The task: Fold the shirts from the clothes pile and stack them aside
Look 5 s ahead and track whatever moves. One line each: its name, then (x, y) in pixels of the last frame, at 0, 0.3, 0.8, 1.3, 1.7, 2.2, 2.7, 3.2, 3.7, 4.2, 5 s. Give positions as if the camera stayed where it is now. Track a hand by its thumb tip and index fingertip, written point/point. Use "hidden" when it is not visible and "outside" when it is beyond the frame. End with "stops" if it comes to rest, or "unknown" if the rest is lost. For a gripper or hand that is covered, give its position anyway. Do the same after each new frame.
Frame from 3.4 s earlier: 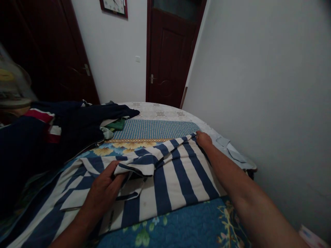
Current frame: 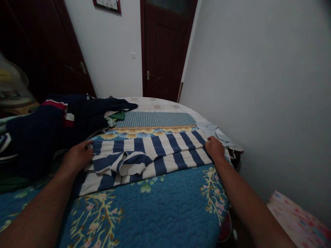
blue and white striped shirt: (147, 157) (151, 156) (145, 162) (137, 162) (140, 161) (144, 157) (144, 156) (145, 158) stops
left hand: (92, 149)/(94, 143) (99, 148)/(98, 142) (117, 157)/(119, 152) (111, 158)/(118, 153) (118, 164)/(122, 159) (105, 187)/(109, 180) (95, 150)/(93, 150) (96, 149)/(99, 145) (92, 154)/(95, 143) (124, 158)/(124, 150) (129, 155)/(129, 146)
right hand: (209, 142)/(209, 139) (211, 143)/(211, 140) (159, 165)/(155, 158) (154, 154)/(151, 155) (153, 159)/(152, 162) (152, 167)/(150, 169) (151, 160)/(148, 162) (152, 157)/(148, 151) (152, 157)/(149, 149) (152, 155)/(152, 147) (146, 151)/(145, 143)

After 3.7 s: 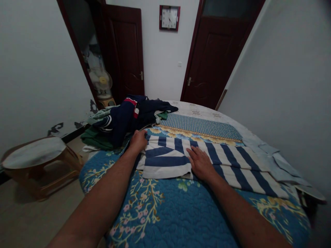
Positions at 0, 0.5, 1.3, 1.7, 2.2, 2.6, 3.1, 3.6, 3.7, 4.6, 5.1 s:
left hand: (144, 139)/(147, 132) (167, 150)/(166, 144) (170, 149)/(171, 141) (168, 142)/(163, 136) (168, 142)/(160, 135) (164, 143)/(153, 135) (165, 146)/(161, 137) (170, 155)/(165, 144) (169, 155)/(164, 144) (160, 154)/(151, 143) (153, 157)/(143, 146)
right hand: (189, 158)/(187, 150) (189, 156)/(190, 149) (185, 150)/(184, 143) (183, 147)/(185, 140) (217, 149)/(220, 143) (231, 149)/(236, 146) (224, 148)/(226, 142) (193, 160)/(195, 149) (200, 158)/(202, 149) (238, 156)/(244, 153) (245, 164)/(254, 162)

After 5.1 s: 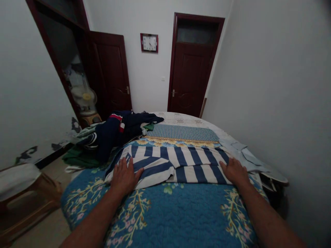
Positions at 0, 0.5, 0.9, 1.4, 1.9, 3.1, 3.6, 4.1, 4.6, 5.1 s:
left hand: (140, 168)/(130, 159) (144, 173)/(147, 166) (147, 188)/(150, 173) (140, 181)/(147, 176) (146, 151)/(144, 146) (139, 162)/(145, 147) (148, 151)/(146, 153) (145, 148)/(144, 148) (155, 158)/(158, 151) (155, 165)/(148, 153)
right hand: (222, 162)/(229, 159) (198, 172)/(192, 162) (171, 175)/(166, 174) (174, 173)/(169, 172) (172, 153)/(172, 156) (174, 157)/(173, 155) (173, 158)/(172, 156) (173, 157)/(173, 155) (163, 160)/(162, 150) (157, 172)/(157, 160)

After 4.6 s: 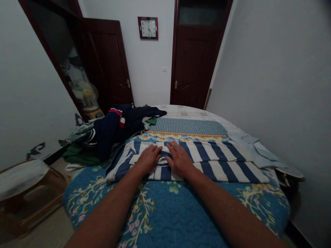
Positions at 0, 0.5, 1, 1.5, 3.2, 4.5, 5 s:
blue and white striped shirt: (177, 162) (178, 161) (178, 161) (178, 161) (171, 157) (169, 157) (169, 158)
left hand: (159, 154)/(161, 147) (159, 161)/(151, 149) (161, 155)/(160, 145) (165, 158)/(160, 148) (164, 161)/(163, 150) (173, 167)/(176, 157) (173, 167)/(176, 158)
right hand: (167, 157)/(166, 146) (161, 169)/(160, 156) (167, 173)/(162, 163) (169, 159)/(166, 149) (245, 156)/(247, 159) (239, 152)/(242, 151) (239, 154)/(240, 154)

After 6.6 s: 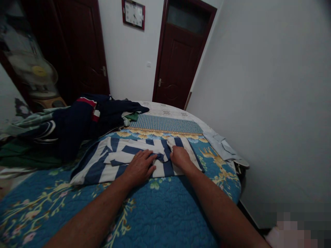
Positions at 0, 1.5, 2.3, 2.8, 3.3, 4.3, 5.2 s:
blue and white striped shirt: (140, 157) (143, 157) (140, 158) (140, 158) (140, 158) (139, 159) (148, 160)
left hand: (154, 167)/(158, 157) (174, 171)/(178, 173) (175, 172)/(176, 173) (183, 160)/(179, 149) (178, 161)/(175, 149) (179, 165)/(173, 152) (138, 150)/(141, 148)
right hand: (173, 153)/(173, 152) (175, 143)/(178, 138) (181, 154)/(185, 147) (184, 163)/(187, 153) (187, 171)/(190, 159) (179, 143)/(183, 139) unknown

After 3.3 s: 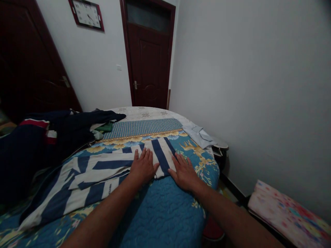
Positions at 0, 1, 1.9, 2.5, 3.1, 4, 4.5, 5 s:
blue and white striped shirt: (111, 172) (115, 173) (125, 172) (97, 182) (95, 182) (101, 179) (95, 180) (96, 178)
left hand: (159, 163)/(155, 152) (160, 167)/(154, 154) (113, 164)/(116, 161) (116, 161)/(116, 157) (114, 169)/(118, 155) (114, 168)/(113, 157) (136, 189)/(137, 184) (139, 182)/(139, 182)
right hand: (169, 170)/(171, 157) (159, 144)/(164, 138) unknown

